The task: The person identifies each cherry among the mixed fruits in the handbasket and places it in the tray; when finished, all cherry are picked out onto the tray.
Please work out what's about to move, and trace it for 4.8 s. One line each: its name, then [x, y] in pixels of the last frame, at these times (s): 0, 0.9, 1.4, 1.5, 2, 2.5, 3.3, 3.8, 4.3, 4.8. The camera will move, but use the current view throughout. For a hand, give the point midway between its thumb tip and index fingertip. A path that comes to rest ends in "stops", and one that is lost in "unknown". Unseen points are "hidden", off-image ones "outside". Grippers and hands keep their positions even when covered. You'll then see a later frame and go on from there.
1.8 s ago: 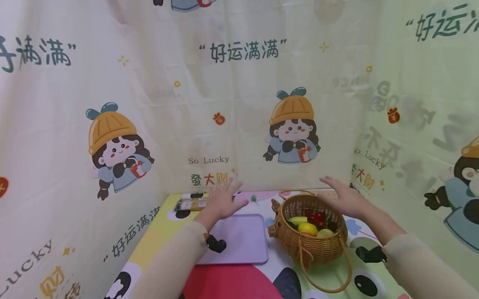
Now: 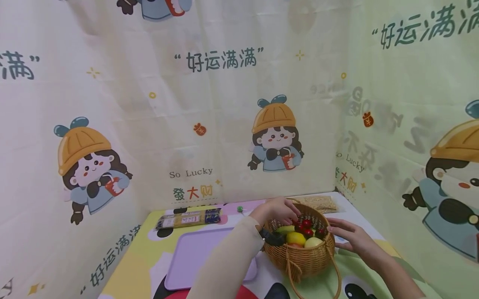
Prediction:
red cherry: [321, 233] [320, 233] [320, 232] [319, 232] [303, 205] [255, 195] [235, 224] [234, 232] [237, 237] [236, 237]
left hand: [300, 220] [318, 227] unknown

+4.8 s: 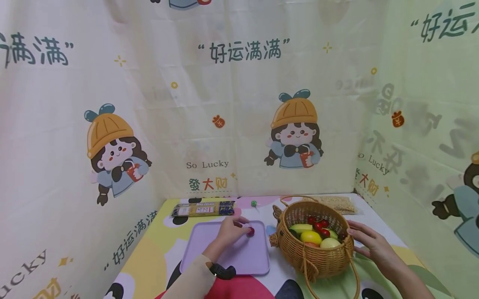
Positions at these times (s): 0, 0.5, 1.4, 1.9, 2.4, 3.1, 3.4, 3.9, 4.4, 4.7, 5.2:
red cherry: [317, 226] [317, 226] [317, 226] [317, 226] [318, 226] [321, 227] [322, 227] [321, 228] [320, 228] [317, 222] [292, 203]
left hand: [249, 228] [258, 216] [297, 208] [323, 220] [327, 229] [325, 235] [325, 233] [323, 232] [324, 232] [321, 225] [295, 204]

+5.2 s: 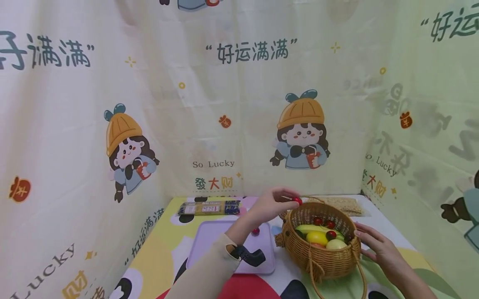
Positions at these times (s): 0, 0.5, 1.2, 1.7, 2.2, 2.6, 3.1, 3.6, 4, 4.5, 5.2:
red cherry: [297, 201] [256, 202] [237, 214] [234, 225] [236, 230] stops
left hand: [300, 203] [258, 205] [238, 217] [235, 227] [237, 233] [237, 232] [242, 221] [266, 210] [293, 210] [309, 209] [330, 225]

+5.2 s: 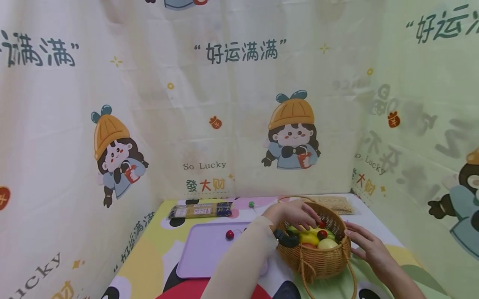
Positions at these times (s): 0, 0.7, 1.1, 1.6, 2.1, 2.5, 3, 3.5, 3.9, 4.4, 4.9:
red cherry: [322, 235] [329, 237] [325, 234] [320, 231] [315, 217] [298, 205] [267, 209] [236, 218] [216, 222] [208, 230] [209, 232]
left hand: [320, 228] [329, 238] [326, 239] [324, 232] [317, 219] [302, 206] [268, 210] [237, 218] [217, 223] [208, 232] [208, 233]

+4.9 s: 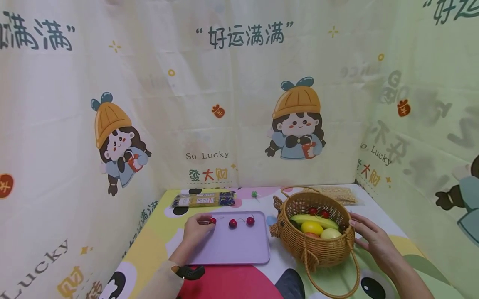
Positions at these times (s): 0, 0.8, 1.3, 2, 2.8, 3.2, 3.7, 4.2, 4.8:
dark red cherry: [312, 211] [312, 211] [312, 211] [312, 211] hidden hidden hidden [320, 212] [318, 203]
left hand: [211, 222] [247, 202] [280, 196] [310, 199] [325, 215] [321, 218] [320, 220] [322, 216] [322, 205]

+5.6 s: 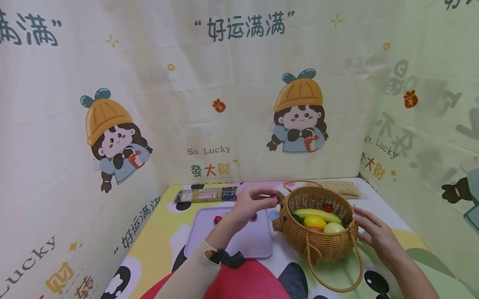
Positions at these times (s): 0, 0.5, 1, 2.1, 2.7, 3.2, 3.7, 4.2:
dark red cherry: [278, 199] [261, 221] [259, 237] [256, 240] stops
left hand: [278, 200] [263, 220] [261, 238] [265, 232] [301, 213] [327, 209] [331, 208] [338, 212]

